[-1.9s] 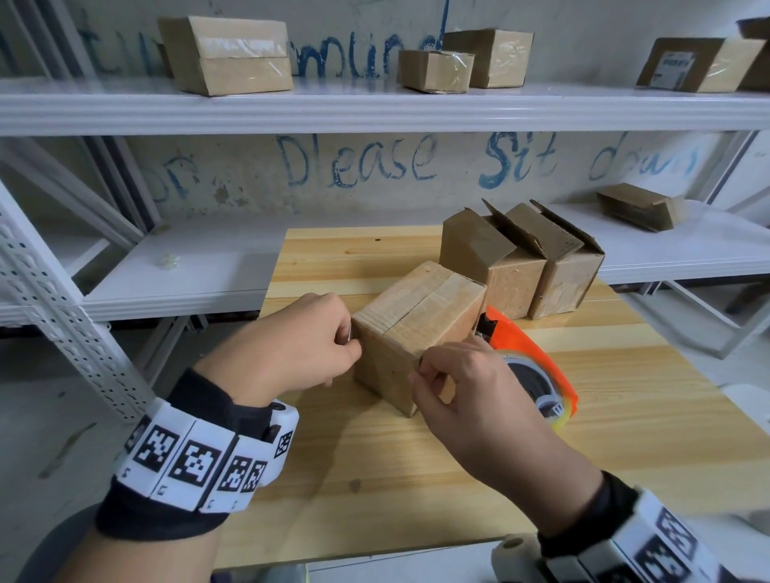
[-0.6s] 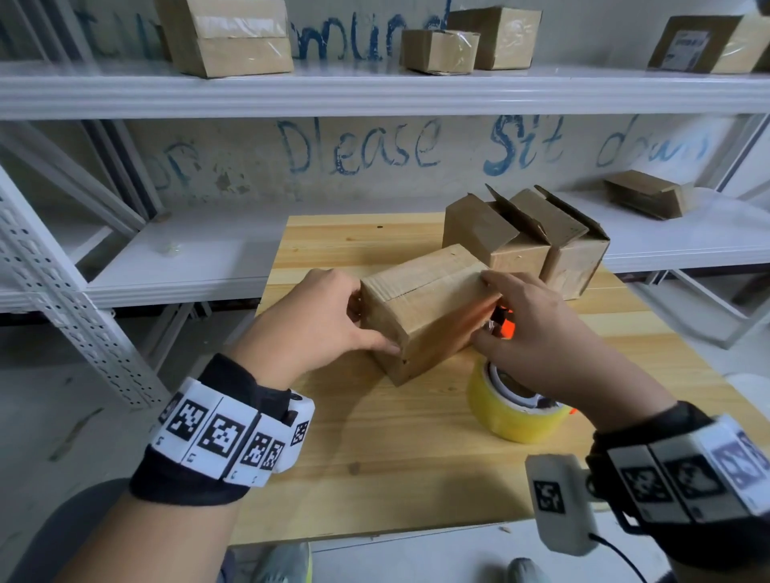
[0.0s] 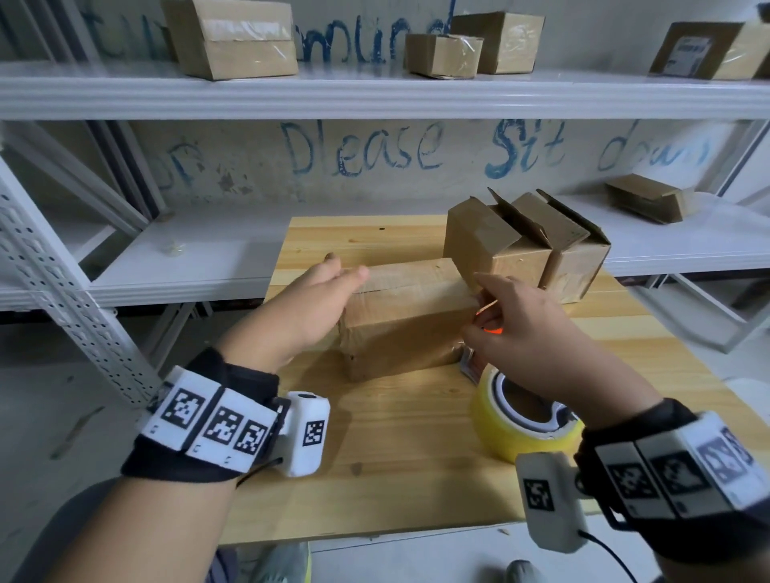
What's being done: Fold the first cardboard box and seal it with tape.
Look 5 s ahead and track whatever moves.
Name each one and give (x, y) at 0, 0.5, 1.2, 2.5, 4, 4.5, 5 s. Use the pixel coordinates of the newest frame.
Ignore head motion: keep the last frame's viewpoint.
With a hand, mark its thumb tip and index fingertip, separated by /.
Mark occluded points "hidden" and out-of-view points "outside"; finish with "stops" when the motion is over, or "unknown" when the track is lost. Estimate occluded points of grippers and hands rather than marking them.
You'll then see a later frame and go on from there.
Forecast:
small taped cardboard box: (407, 317) (406, 316) (400, 316) (406, 315) (435, 331) (424, 327) (430, 330)
orange tape dispenser with tape roll: (520, 394) (520, 394) (520, 394) (551, 402) (535, 317) (530, 302) (535, 302)
left hand: (363, 275)/(345, 264) (370, 272)/(336, 253) (374, 263)/(355, 263) (365, 256)/(355, 249) (455, 354)/(429, 275) (426, 346)/(434, 285) (434, 328)/(424, 266)
right hand: (467, 325)/(464, 302) (475, 309)/(481, 313) (420, 265)/(457, 279) (481, 431)/(531, 328) (508, 383)/(551, 267) (506, 373)/(550, 262) (499, 377)/(545, 262)

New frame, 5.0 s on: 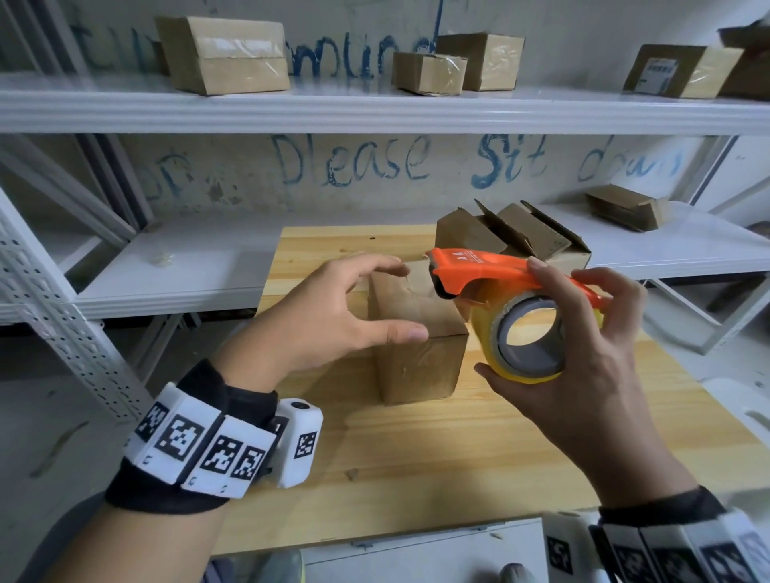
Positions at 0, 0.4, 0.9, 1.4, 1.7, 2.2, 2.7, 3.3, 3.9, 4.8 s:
orange tape dispenser with tape roll: (520, 310) (504, 321) (517, 306) (510, 314) (521, 304) (516, 298) (522, 303) (532, 317) (546, 319) (530, 336)
left hand: (427, 335)/(416, 275) (415, 310)/(411, 309) (408, 308)/(388, 311) (414, 294)/(390, 300) (432, 304)/(411, 309) (403, 299)/(390, 311) (397, 312)/(370, 319) (379, 312)/(346, 325) (357, 325)/(327, 341) (396, 364)/(356, 380)
right hand: (488, 381)/(529, 271) (486, 389)/(518, 272) (520, 378)/(528, 268) (536, 310)/(538, 265) (576, 324)/(571, 276) (569, 314)/(549, 253) (572, 324)/(558, 260) (581, 335)/(566, 291) (600, 335)/(587, 293) (585, 355)/(572, 322)

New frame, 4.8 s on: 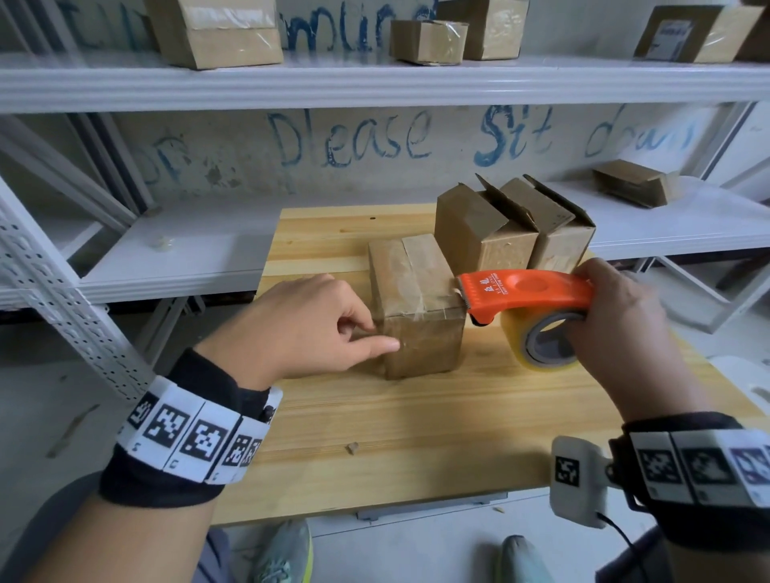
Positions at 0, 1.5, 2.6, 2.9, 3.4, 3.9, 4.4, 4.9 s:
small taped cardboard box: (416, 308) (382, 293) (408, 300) (408, 300) (406, 300) (403, 294) (411, 293) (413, 300)
orange tape dispenser with tape roll: (532, 311) (571, 322) (497, 317) (473, 316) (465, 323) (511, 338) (555, 334) (565, 325)
left hand: (394, 339)/(354, 356) (376, 328)/(382, 272) (404, 341)/(403, 294) (399, 339)/(405, 290) (397, 334)/(406, 280) (393, 335)/(399, 287) (404, 327)/(408, 283) (431, 309)/(413, 296)
right hand: (587, 329)/(575, 296) (609, 345)/(605, 311) (536, 303)/(526, 278) (505, 287)/(497, 270) (479, 273)/(480, 268) (534, 311)/(511, 314) (576, 336)/(589, 347) (452, 304)/(452, 298)

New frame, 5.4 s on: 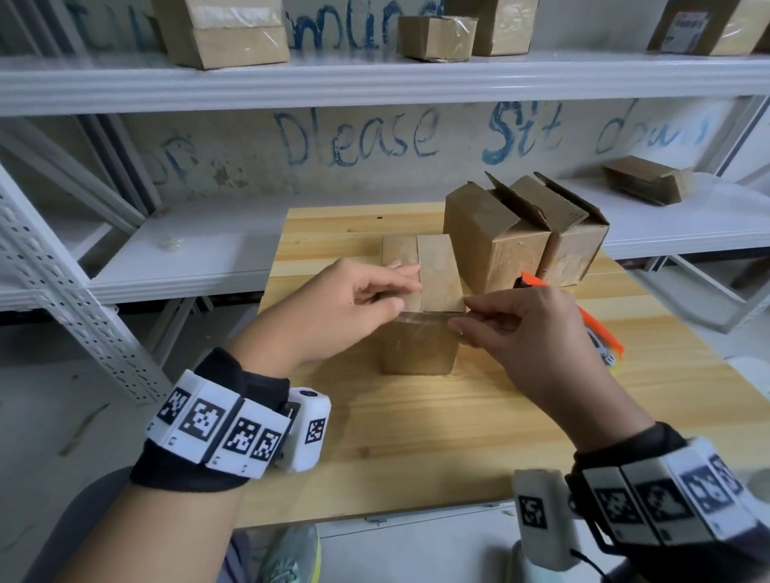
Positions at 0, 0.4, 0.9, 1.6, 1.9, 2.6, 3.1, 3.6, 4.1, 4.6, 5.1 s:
small taped cardboard box: (421, 305) (420, 305) (424, 304) (427, 306) (428, 305) (430, 304) (430, 303) (432, 305) (433, 306) (438, 302) (429, 323)
left hand: (402, 309)/(424, 285) (398, 326)/(420, 296) (386, 324)/(407, 300) (391, 322)/(407, 315) (391, 324)/(408, 314) (391, 324)/(405, 316) (387, 322)/(401, 315) (390, 320)/(408, 315) (409, 318)/(410, 312) (464, 300)/(443, 311) (410, 341)/(414, 268)
right hand: (456, 321)/(458, 306) (462, 323)/(460, 311) (472, 321)/(474, 320) (469, 332)/(468, 304) (474, 310)/(475, 313) (483, 309)/(478, 307) (463, 329)/(480, 346) (464, 333)/(480, 354) (458, 340)/(501, 362) (439, 351)/(486, 263) (459, 331)/(481, 255)

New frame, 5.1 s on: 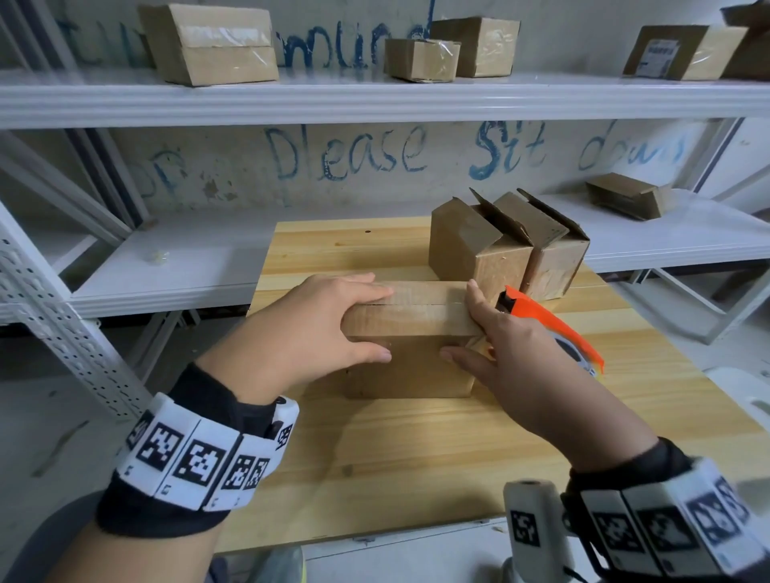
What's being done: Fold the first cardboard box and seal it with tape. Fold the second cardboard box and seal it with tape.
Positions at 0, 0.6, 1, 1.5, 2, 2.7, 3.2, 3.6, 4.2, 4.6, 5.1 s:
small taped cardboard box: (411, 338) (412, 340) (410, 333) (414, 336) (397, 318) (376, 314) (350, 311) (322, 261) (327, 249) stops
small cardboard box with loose flaps: (479, 249) (479, 249) (479, 249) (479, 249) (479, 249) (479, 249) (479, 249) (479, 249) (467, 253) (468, 250) (463, 245)
left hand: (393, 356)/(397, 283) (398, 356)/(398, 283) (392, 343)/(395, 275) (383, 356)/(395, 287) (351, 334)/(367, 265) (326, 314)/(340, 247) (294, 285)/(309, 276) (274, 302)/(286, 304) (299, 313)/(309, 330) (330, 304)/(319, 303) (341, 278)/(320, 267)
right hand: (441, 346)/(462, 270) (443, 360)/(489, 341) (480, 335)/(479, 343) (486, 327)/(497, 339) (465, 332)/(457, 297) (443, 334)/(432, 319) (393, 320)/(346, 297) (350, 264)/(312, 238) (466, 223)/(482, 211) (504, 235)/(502, 219) (508, 266)/(519, 221)

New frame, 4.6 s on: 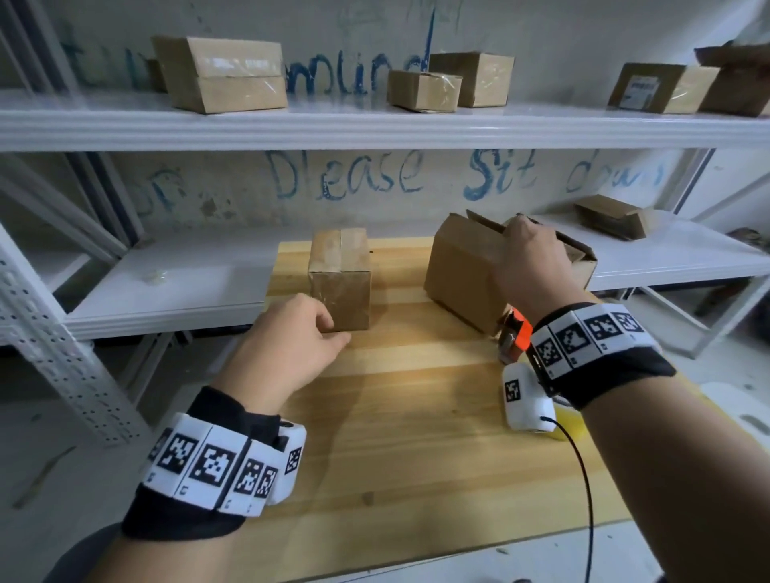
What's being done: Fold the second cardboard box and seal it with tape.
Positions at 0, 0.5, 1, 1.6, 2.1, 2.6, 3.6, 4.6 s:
orange tape dispenser with tape roll: (541, 373) (541, 373) (541, 373) (556, 373) (570, 306) (490, 298) (484, 297) (494, 287)
small cardboard box with loose flaps: (475, 274) (475, 271) (439, 364) (438, 365) (439, 368) stops
left hand: (347, 329)/(335, 329) (360, 305)/(341, 295) (419, 314)/(417, 285) (413, 332)/(418, 316) (412, 332)/(429, 309) (414, 334)/(428, 326) (386, 296)/(383, 293) (374, 287)/(385, 278)
right hand: (512, 261)/(509, 246) (521, 293)/(532, 250) (491, 350)/(485, 312) (570, 376)/(578, 355) (590, 303)/(601, 310) (525, 309)/(512, 259) (532, 295)/(498, 238) (544, 287)/(510, 226)

